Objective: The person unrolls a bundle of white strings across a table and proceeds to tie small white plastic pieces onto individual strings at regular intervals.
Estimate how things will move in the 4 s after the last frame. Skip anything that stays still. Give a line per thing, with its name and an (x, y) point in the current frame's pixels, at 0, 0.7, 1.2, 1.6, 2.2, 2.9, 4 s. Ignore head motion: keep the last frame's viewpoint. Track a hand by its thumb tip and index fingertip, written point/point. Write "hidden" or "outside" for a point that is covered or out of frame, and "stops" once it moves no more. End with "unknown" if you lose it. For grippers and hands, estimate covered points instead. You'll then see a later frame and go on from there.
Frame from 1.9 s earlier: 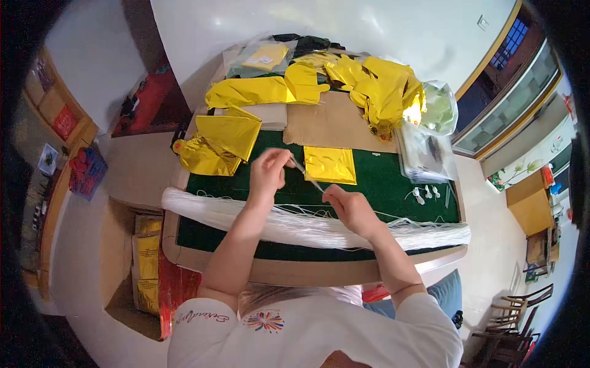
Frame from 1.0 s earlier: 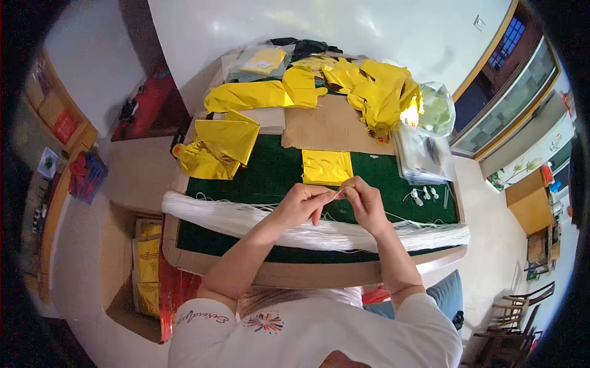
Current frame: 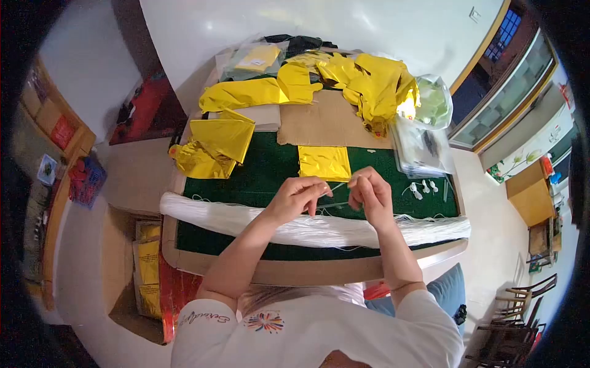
white string wound into a small coil: (334, 189) (330, 193) (314, 204) (320, 180) (319, 179) (321, 193) (319, 178)
left hand: (322, 184)/(328, 192) (325, 193)/(327, 207) (310, 171)/(316, 181) (317, 179)/(322, 194) (314, 174)/(324, 189) (322, 182)/(327, 193) (313, 173)/(320, 186)
right hand: (361, 178)/(351, 186) (334, 190)/(334, 189) (331, 217)/(327, 218) (315, 209)/(317, 204) (321, 200)/(320, 193) (327, 202)/(328, 199) (321, 203)/(320, 200)

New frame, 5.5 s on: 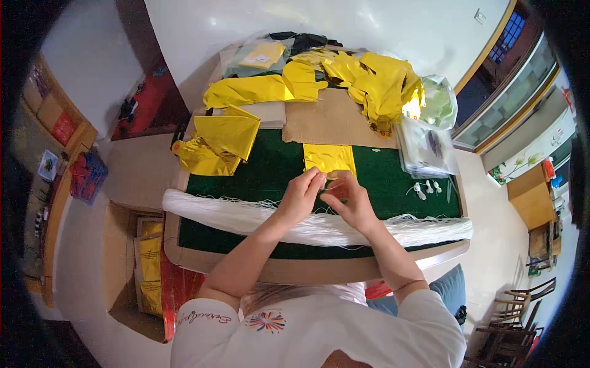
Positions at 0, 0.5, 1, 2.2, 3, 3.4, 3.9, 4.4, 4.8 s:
white string wound into a small coil: (325, 181) (326, 186) (327, 187) (328, 183) (336, 196) (327, 183) (344, 190) (446, 183) (431, 186)
left hand: (322, 175)/(321, 183) (324, 177)/(325, 187) (323, 177)/(330, 188) (320, 183)/(321, 182) (329, 193)/(331, 193) (323, 180)/(321, 180) (332, 189)/(338, 186) (324, 183)/(328, 181) (324, 184)/(328, 182)
right hand: (326, 192)/(329, 183) (330, 192)/(331, 185) (336, 192)/(338, 186) (340, 193)/(339, 188) (338, 189)/(339, 184) (333, 191)/(335, 186) (347, 185)/(349, 183) (447, 183)/(448, 182) (425, 181)/(433, 185)

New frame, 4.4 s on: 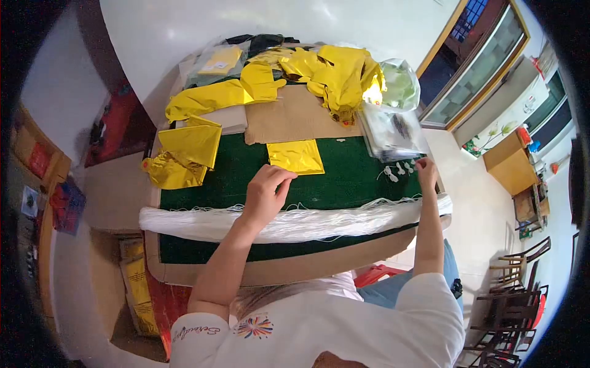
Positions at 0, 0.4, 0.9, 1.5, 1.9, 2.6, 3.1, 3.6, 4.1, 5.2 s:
white string wound into a small coil: (417, 163) (401, 167) hidden hidden hidden hidden hidden hidden hidden hidden
white string wound into a small coil: hidden hidden hidden (293, 203) (294, 181) (292, 188) (298, 185) (290, 178) (311, 183) (282, 186)
left hand: (289, 179)/(293, 176) (289, 181)/(293, 178) (289, 181)/(291, 179) (290, 193)/(287, 189) (294, 182)/(302, 184) (287, 180)/(293, 173) (295, 181)/(300, 181) (277, 172)/(287, 183) (298, 185)/(304, 191) (282, 168)/(287, 177)
right hand: (418, 162)/(419, 161) (394, 164)/(403, 166) (395, 167)/(398, 163) (300, 203)/(298, 201) (306, 165)/(298, 169) (301, 180)/(297, 184) (304, 187)/(303, 185) (300, 189)/(298, 184) (317, 177)/(315, 175) (293, 217)/(291, 212)

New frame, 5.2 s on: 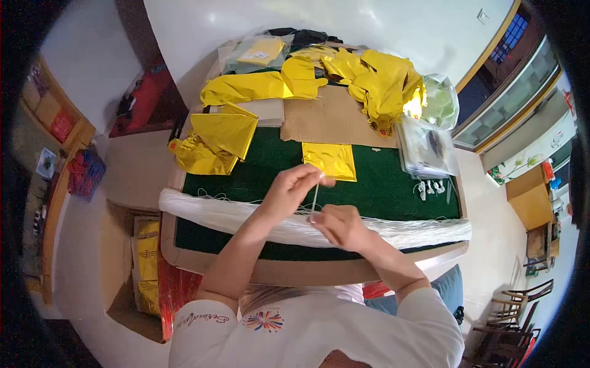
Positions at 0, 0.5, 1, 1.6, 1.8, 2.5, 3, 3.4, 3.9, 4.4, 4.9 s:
white string wound into a small coil: (316, 191) (338, 195) (344, 193) (335, 195) (328, 178) (336, 193) (326, 175) (320, 170) (335, 189) (326, 198) (336, 188)
left hand: (319, 173)/(322, 182) (334, 189)/(339, 198) (340, 199)/(346, 206) (329, 197)/(338, 198) (328, 188)/(336, 191) (334, 195)/(332, 193) (322, 175)/(332, 180) (315, 169)/(323, 175) (330, 188)/(334, 194) (326, 183)/(329, 196) (332, 191)/(328, 187)
right hand: (321, 223)/(321, 219) (347, 195)/(347, 192) (349, 187)/(348, 182) (345, 200)/(342, 195) (334, 203)/(331, 199) (347, 187)/(344, 185) (341, 191)/(339, 193) (347, 187)/(352, 165) (334, 197)/(335, 187) (337, 201)/(339, 196) (338, 189)/(341, 186)

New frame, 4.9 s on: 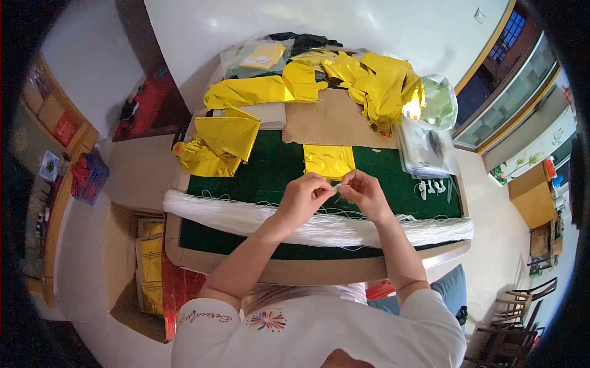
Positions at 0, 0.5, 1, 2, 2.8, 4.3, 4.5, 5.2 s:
white string wound into a small coil: (336, 188) (339, 189) (329, 201) (339, 185) (340, 194) (411, 183) (423, 182) hidden
left hand: (333, 190)/(329, 186) (334, 193)/(336, 197) (329, 180)/(344, 192) (332, 191)/(330, 189) (332, 193)/(333, 192) (327, 185)/(329, 183) (328, 187)/(330, 185) (323, 205)/(322, 203)
right hand: (339, 188)/(341, 186) (345, 190)/(348, 188) (342, 203)/(343, 200) (335, 195)/(335, 191) (343, 192)/(341, 187) (413, 182)/(414, 181) (424, 180)/(426, 179) (355, 207)/(355, 203)

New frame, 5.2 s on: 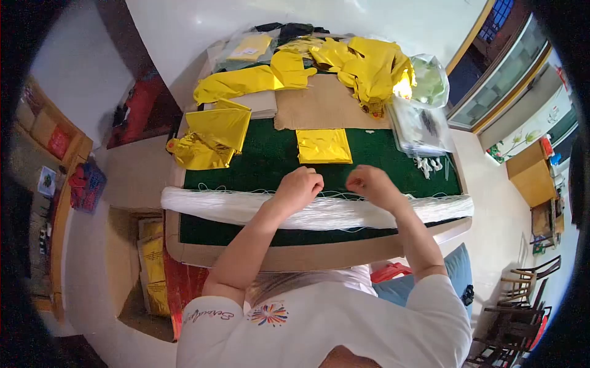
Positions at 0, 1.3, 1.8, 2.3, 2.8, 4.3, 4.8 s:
white string wound into a small coil: hidden (331, 169) (292, 156) (329, 166) (338, 168) (332, 169) (320, 158)
left hand: (320, 188)/(318, 186) (326, 174)/(333, 180) (260, 130)/(268, 140) (326, 177)/(334, 182) (332, 169)/(342, 176) (325, 168)/(334, 178) (314, 155)/(328, 153)
right hand: (352, 188)/(352, 184) (342, 160)/(338, 165) (327, 182)/(325, 178) (345, 159)/(343, 157) (345, 163)/(344, 163) (335, 171)/(333, 167) (328, 185)/(324, 178)

